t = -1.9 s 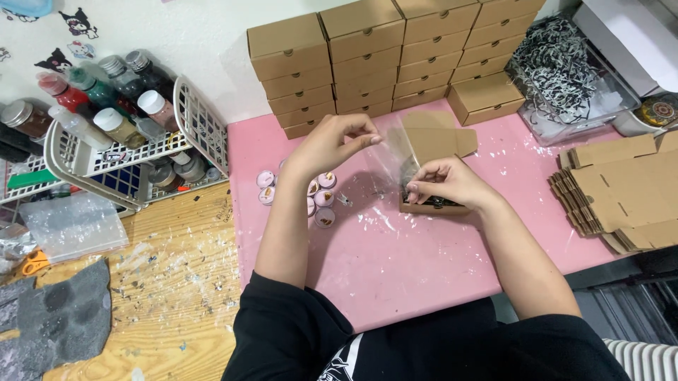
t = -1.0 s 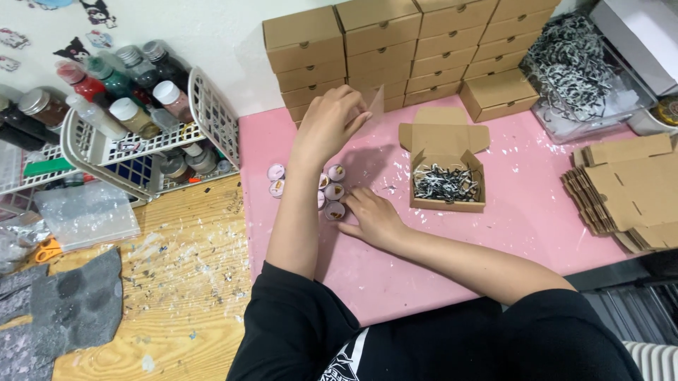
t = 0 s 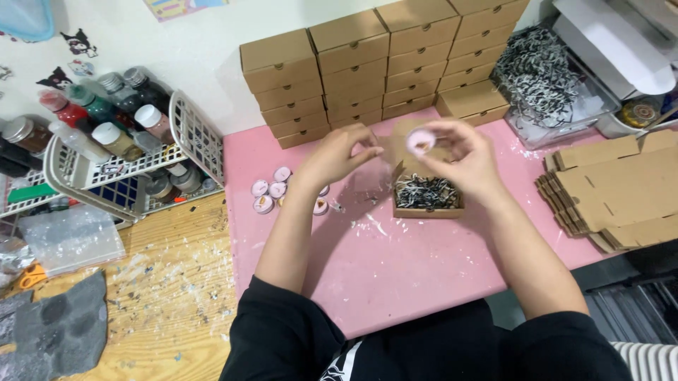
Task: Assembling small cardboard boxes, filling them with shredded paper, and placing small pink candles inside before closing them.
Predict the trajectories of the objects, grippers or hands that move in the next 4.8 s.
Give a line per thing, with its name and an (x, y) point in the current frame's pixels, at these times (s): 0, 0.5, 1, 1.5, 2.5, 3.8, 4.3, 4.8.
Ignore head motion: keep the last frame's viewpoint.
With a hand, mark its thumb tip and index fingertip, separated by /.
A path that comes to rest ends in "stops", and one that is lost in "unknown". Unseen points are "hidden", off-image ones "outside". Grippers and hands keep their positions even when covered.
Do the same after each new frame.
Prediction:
small clear plastic bag: (370, 178) (398, 209) (407, 214) (405, 215) (425, 154) (420, 189) (425, 193) (425, 193)
small pink candle: (421, 141) (441, 148) (419, 174) (416, 187) (431, 155) (420, 192) stops
left hand: (382, 153)/(373, 148) (409, 191)/(406, 189) (410, 197)/(411, 191) (413, 193)/(413, 188) (405, 152)/(403, 139) (397, 184)/(390, 175) (418, 224)/(408, 179) (422, 222)/(398, 165)
right hand: (415, 167)/(419, 136) (447, 163)/(449, 132) (434, 180)/(422, 161) (429, 179)/(417, 173) (454, 149)/(450, 144) (442, 192)/(446, 187) (449, 186)/(449, 179) (459, 171)/(450, 173)

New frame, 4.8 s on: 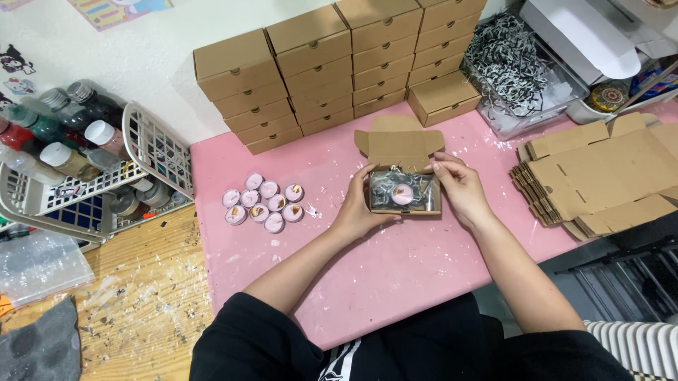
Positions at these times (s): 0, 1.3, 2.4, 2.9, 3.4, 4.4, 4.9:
small brown cardboard box: (404, 186) (399, 178) (393, 180) (393, 181) (390, 180) (401, 151) (427, 79)
left hand: (401, 221)/(373, 165) (394, 207)/(358, 158) (375, 186)/(365, 162) (371, 184)/(369, 170) (373, 190)/(370, 166) (392, 182)/(372, 141) (423, 114)/(396, 76)
right hand: (434, 167)/(425, 168) (409, 191)/(419, 161) (410, 194)/(407, 162) (417, 179)/(407, 165) (414, 185)/(402, 174) (470, 91)/(477, 60) (513, 63)/(516, 61)

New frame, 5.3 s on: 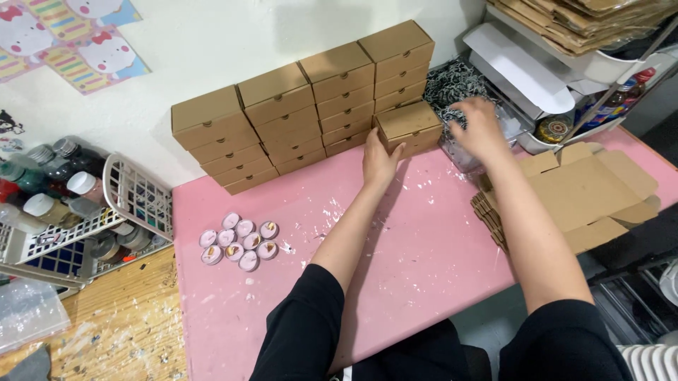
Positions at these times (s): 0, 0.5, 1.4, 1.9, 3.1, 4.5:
small brown cardboard box: (572, 196) (572, 196) (566, 190) (563, 185) (340, 198) (372, 216)
left hand: (403, 145)/(374, 127) (402, 155)/(372, 128) (482, 227)/(480, 198) (473, 223)/(478, 209) (317, 212)/(298, 189) (345, 260)/(319, 192)
right hand: (450, 124)/(455, 105) (450, 142)/(443, 119) (484, 187)/(488, 186) (500, 179)/(498, 176) (363, 279)/(353, 261) (385, 233)/(390, 185)

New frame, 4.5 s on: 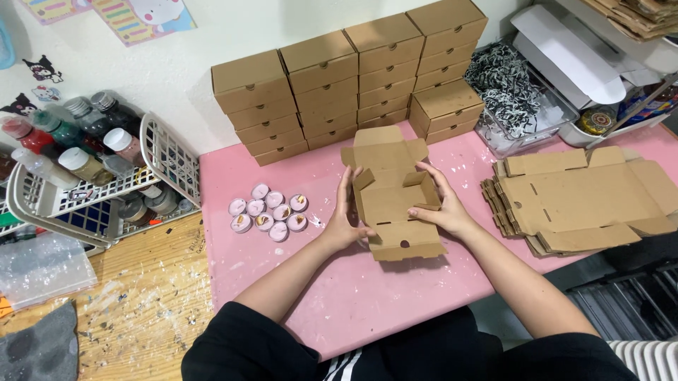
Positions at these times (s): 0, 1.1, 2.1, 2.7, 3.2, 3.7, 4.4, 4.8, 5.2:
small brown cardboard box: (396, 196) (389, 194) (387, 186) (384, 185) (395, 206) (396, 202) (407, 192) (409, 195) (409, 200)
left hand: (373, 235)/(347, 167) (379, 218)/(368, 197) (368, 210)/(362, 189) (365, 200)/(356, 179) (363, 196)/(365, 190) (370, 198)/(373, 183) (378, 204)/(376, 179) (392, 215)/(378, 180) (408, 182)/(405, 159)
right hand: (411, 213)/(419, 165) (445, 190)/(414, 166) (401, 208)/(403, 186) (409, 196)/(409, 172) (417, 185)/(410, 189) (423, 180)/(413, 182) (436, 171)/(434, 166) (437, 174)/(468, 152) (519, 109)/(544, 83)

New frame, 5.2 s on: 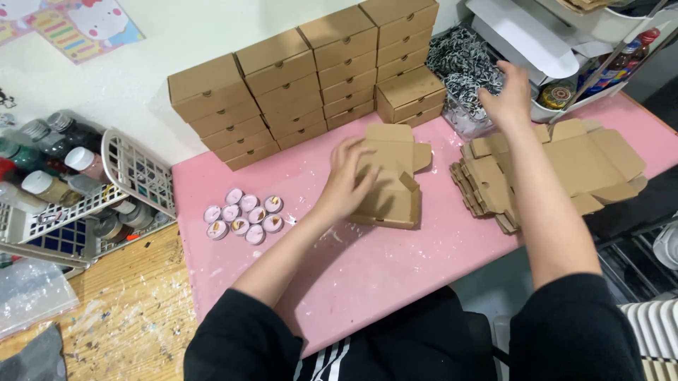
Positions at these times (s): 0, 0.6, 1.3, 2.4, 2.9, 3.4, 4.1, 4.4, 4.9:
clump of black and white shredded paper: hidden (479, 80) (420, 65) (380, 191) (374, 209) (384, 214) (383, 210) (381, 206) (390, 209)
left hand: (377, 172)/(372, 150) (473, 109)/(474, 66) (410, 71)/(415, 63) (357, 191)/(364, 179) (359, 207)/(363, 208) (376, 216)/(373, 215) (365, 217)/(368, 205) (371, 213)/(368, 207) (382, 205)/(385, 201)
right hand: (481, 91)/(501, 63) (476, 96)/(480, 80) (500, 105)/(502, 102) (400, 198)/(395, 189) (390, 216)/(388, 211) (398, 219)/(394, 214) (408, 212)/(394, 213) (404, 215)/(388, 219) (438, 159)/(417, 154)

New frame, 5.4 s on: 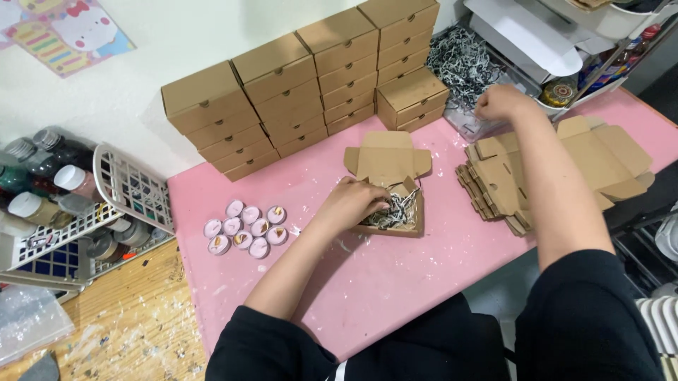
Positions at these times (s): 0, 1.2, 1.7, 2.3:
small clear plastic bag: hidden (477, 84) (394, 149) (347, 148)
left hand: (387, 209)/(387, 199) (384, 193)/(382, 184) (372, 167)/(345, 121) (319, 156)/(322, 156)
right hand: (482, 112)/(477, 111) (487, 79)/(484, 73) (417, 125)/(416, 115) (387, 213)/(381, 206)

